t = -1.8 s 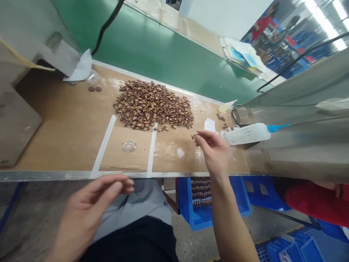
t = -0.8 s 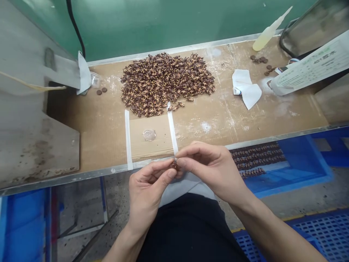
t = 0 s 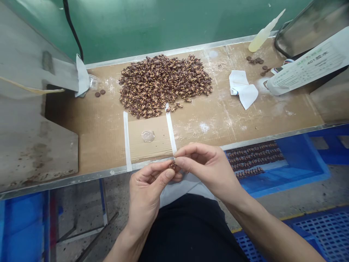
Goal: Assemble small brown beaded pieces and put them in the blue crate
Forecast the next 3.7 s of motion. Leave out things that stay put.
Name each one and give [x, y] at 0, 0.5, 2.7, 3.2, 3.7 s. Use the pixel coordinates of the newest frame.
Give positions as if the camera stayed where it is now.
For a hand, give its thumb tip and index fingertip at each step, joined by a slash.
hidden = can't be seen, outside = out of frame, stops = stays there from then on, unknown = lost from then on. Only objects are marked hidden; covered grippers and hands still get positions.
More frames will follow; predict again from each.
small brown and gold beaded piece: [173, 164] [176, 165] [277, 160] hidden hidden
right hand: [173, 160]/[176, 161] [177, 163]/[176, 165] [271, 158]/[276, 160] [262, 163]/[265, 162] [271, 160]/[280, 167]

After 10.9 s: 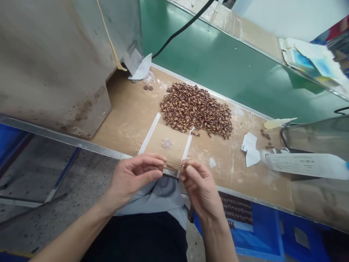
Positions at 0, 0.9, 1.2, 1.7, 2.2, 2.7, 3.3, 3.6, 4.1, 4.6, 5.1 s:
small brown and gold beaded piece: [183, 164] [170, 144] [165, 145] [166, 145] [166, 145] [171, 143] [183, 149] [177, 144] [166, 145] [165, 145] [171, 143]
left hand: [164, 172]/[163, 165] [143, 143]/[144, 136] [141, 143]/[144, 137] [141, 143]/[143, 137] [141, 143]/[144, 137] [142, 144]/[143, 137] [160, 160]/[162, 155] [148, 147]/[149, 142] stops
right hand: [186, 166]/[186, 164] [175, 144]/[171, 144] [172, 143]/[167, 144] [171, 143]/[167, 144] [173, 144]/[166, 145] [177, 143]/[169, 142] [185, 147]/[187, 144] [182, 144]/[182, 141] [175, 144]/[165, 146] [174, 146]/[164, 146] [178, 145]/[171, 143]

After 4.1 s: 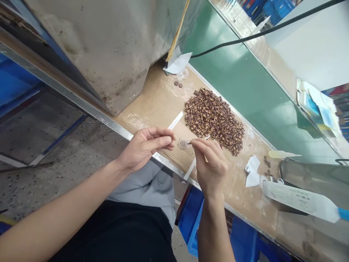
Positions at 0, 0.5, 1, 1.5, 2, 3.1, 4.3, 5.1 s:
small brown and gold beaded piece: [189, 143] [188, 143] [196, 143] [209, 157] [205, 161] [198, 161] [198, 164] [200, 165]
small brown round base: hidden hidden hidden [188, 158] [191, 162] [192, 161] [196, 164] [197, 167]
left hand: [174, 139]/[173, 135] [174, 139]/[174, 135] [175, 140]/[174, 137] [190, 157]/[189, 154] [195, 159]/[192, 161] [197, 160]/[190, 160] [204, 161]/[195, 162] [208, 162]/[197, 159]
right hand: [197, 145]/[189, 145] [196, 146]/[186, 143] [203, 147]/[198, 143] [211, 159]/[214, 155] [209, 164]/[212, 159] [202, 165]/[204, 162] [201, 168]/[205, 166] [203, 167]/[203, 166]

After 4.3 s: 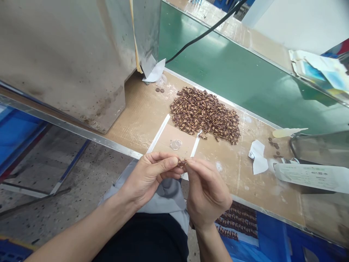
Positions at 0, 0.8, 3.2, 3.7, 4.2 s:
small brown and gold beaded piece: [182, 162] [185, 163] [248, 234] hidden hidden
right hand: [188, 166]/[187, 163] [191, 164]/[189, 163] [240, 230]/[244, 231] [240, 230]/[244, 231] [248, 234]/[254, 243]

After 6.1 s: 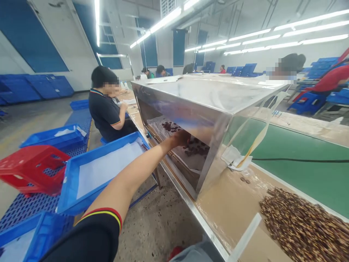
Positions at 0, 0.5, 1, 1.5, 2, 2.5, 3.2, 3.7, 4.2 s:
small brown round base: hidden hidden [224, 258] outside outside hidden hidden [259, 235] [258, 235]

